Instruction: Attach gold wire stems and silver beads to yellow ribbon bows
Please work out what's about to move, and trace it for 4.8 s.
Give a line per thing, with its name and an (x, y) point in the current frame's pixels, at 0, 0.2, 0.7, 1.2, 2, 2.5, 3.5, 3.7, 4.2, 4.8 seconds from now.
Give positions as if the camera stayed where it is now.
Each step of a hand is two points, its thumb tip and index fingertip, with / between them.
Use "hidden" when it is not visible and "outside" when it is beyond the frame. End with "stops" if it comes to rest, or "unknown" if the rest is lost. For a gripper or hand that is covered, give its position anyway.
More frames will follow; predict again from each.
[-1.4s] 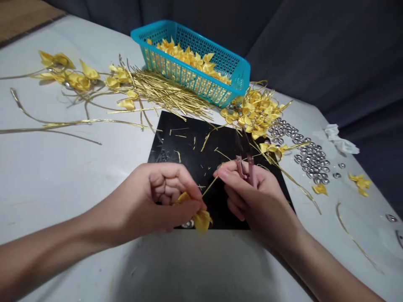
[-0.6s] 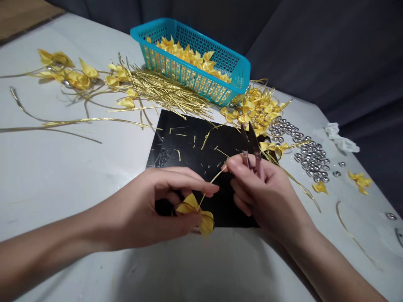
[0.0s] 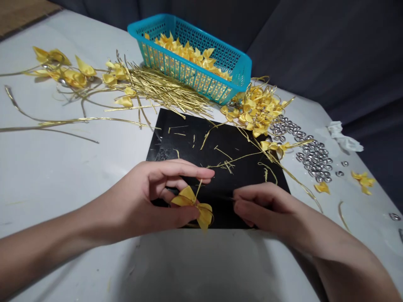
pink thread snips: (236, 199) (226, 201) (218, 207) (214, 206) (213, 206) (221, 199) (216, 199) (214, 199) (213, 200) (221, 196)
left hand: (199, 211)/(215, 180) (196, 212)/(214, 181) (197, 215)/(216, 185) (199, 216)/(215, 186) (201, 218)/(218, 185) (201, 216)/(215, 181) (206, 201)/(203, 166) (207, 199)/(202, 166) (206, 201)/(203, 167) (206, 213)/(206, 173)
right hand: (224, 206)/(258, 221) (218, 209)/(248, 224) (214, 211)/(235, 233) (213, 207)/(237, 229) (210, 208)/(235, 229) (222, 200)/(246, 223) (213, 198)/(244, 218) (211, 199)/(242, 218) (209, 207)/(240, 219) (213, 203)/(246, 214)

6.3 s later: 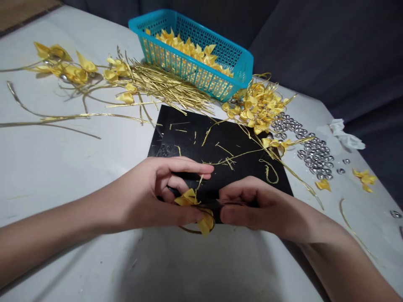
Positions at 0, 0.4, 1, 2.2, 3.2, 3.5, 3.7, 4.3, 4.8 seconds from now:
yellow ribbon bow with gold stem: (197, 209) (197, 210) (195, 217) (196, 214) (196, 215) (196, 213) (196, 213) (197, 209) (196, 218)
pink thread snips: (222, 203) (221, 200) (221, 196) (216, 198) (215, 200) (215, 198) (215, 199) (216, 195) (214, 203)
left hand: (205, 218)/(210, 174) (203, 218)/(210, 174) (202, 227)/(210, 179) (202, 223)/(213, 175) (200, 225)/(213, 174) (201, 223)/(211, 173) (200, 222)/(212, 173) (199, 216)/(213, 168) (195, 226)/(215, 172)
right hand: (212, 219)/(234, 222) (213, 209)/(241, 214) (216, 210)/(227, 212) (215, 206)/(230, 212) (214, 210)/(224, 214) (214, 208)/(225, 215) (214, 208)/(227, 213) (213, 203)/(233, 210) (212, 218)/(234, 217)

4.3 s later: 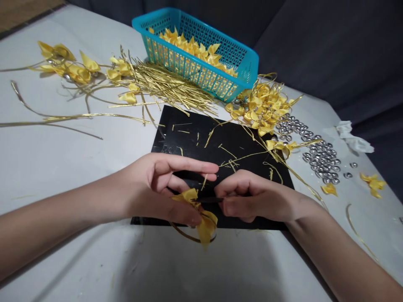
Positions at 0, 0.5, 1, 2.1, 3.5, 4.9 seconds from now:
yellow ribbon bow with gold stem: (200, 214) (198, 224) stops
pink thread snips: (219, 200) (217, 208) (216, 206) (216, 208) (214, 209) (212, 211)
left hand: (201, 222)/(216, 171) (198, 233)/(218, 176) (198, 231)/(219, 177) (200, 235)/(219, 177) (200, 236)/(218, 173) (197, 237)/(217, 176)
right hand: (216, 208)/(237, 215) (215, 225)/(237, 223) (214, 216)/(233, 222) (212, 217)/(230, 223) (209, 220)/(237, 225) (209, 220)/(236, 224)

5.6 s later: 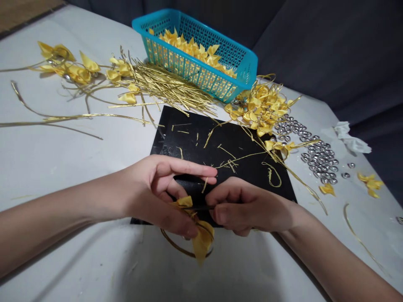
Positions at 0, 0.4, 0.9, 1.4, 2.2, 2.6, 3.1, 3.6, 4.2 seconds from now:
left hand: (197, 235)/(216, 175) (197, 235)/(215, 175) (197, 234)/(215, 176) (195, 234)/(214, 175) (195, 240)/(217, 175) (194, 241)/(217, 176) (197, 245)/(216, 178) stops
right hand: (207, 217)/(231, 222) (209, 214)/(234, 220) (213, 217)/(235, 221) (216, 220)/(235, 222) (210, 224)/(232, 227) (210, 221)/(235, 227) (208, 227)/(233, 228) (208, 223)/(232, 227) (204, 220)/(231, 227)

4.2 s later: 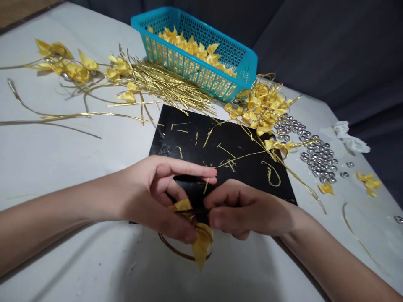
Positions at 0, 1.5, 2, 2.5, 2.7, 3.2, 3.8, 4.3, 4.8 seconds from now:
yellow ribbon bow with gold stem: (196, 230) (191, 227) (191, 227) (196, 219) (202, 196) (200, 171) (196, 171) (197, 184) (207, 166)
pink thread snips: (208, 212) (215, 214) (217, 210) (232, 167) (236, 163) (248, 162) stops
thin gold wire strand: (234, 159) (233, 159) (234, 159) (224, 168) hidden hidden hidden hidden hidden
left hand: (198, 243)/(215, 175) (186, 245)/(214, 179) (186, 238)/(216, 182) (205, 196)/(217, 169) (208, 188)/(212, 156) (196, 155)/(196, 146) (202, 160)/(198, 146) (172, 162)/(184, 133) (164, 149)/(178, 123)
right hand: (204, 219)/(231, 226) (208, 249)/(240, 232) (211, 228)/(242, 228) (222, 169)/(234, 172) (224, 171)/(232, 160) (204, 184)/(206, 175) (197, 180)/(200, 175) (215, 184)/(216, 186) (234, 164)/(226, 172)

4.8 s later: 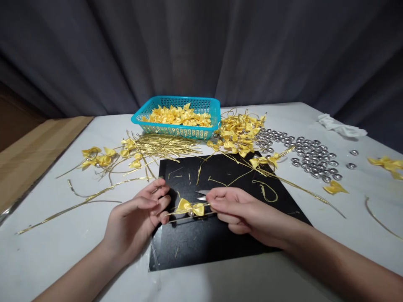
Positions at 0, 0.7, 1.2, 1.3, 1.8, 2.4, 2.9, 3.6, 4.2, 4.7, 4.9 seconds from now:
yellow ribbon bow with gold stem: (190, 209) (260, 91) hidden hidden hidden hidden hidden hidden hidden hidden hidden
pink thread snips: (211, 195) (211, 195) (219, 201) (231, 194) (274, 223) (306, 237) stops
thin gold wire strand: hidden (190, 208) (198, 208) (203, 207) (204, 204) (209, 228) (226, 222) (255, 190) (226, 188) (211, 211) (226, 196)
left hand: (160, 205)/(165, 184) (168, 205)/(175, 195) (187, 215)/(188, 221) (187, 212)/(188, 218) (175, 215)/(177, 209) (200, 236)/(198, 236) (211, 230)/(218, 223) (244, 214)/(237, 230) (184, 206)/(181, 225) (188, 192)/(188, 182) (216, 190)/(216, 182)
right hand: (207, 204)/(210, 208) (259, 109)/(255, 107) (232, 200)/(227, 198) (244, 191)/(236, 192) (265, 200)/(278, 217) (220, 227)/(202, 204) (223, 223)/(224, 245) (281, 160)/(253, 163) (268, 174)/(265, 178) (240, 192)/(239, 198) (235, 197)/(230, 203)

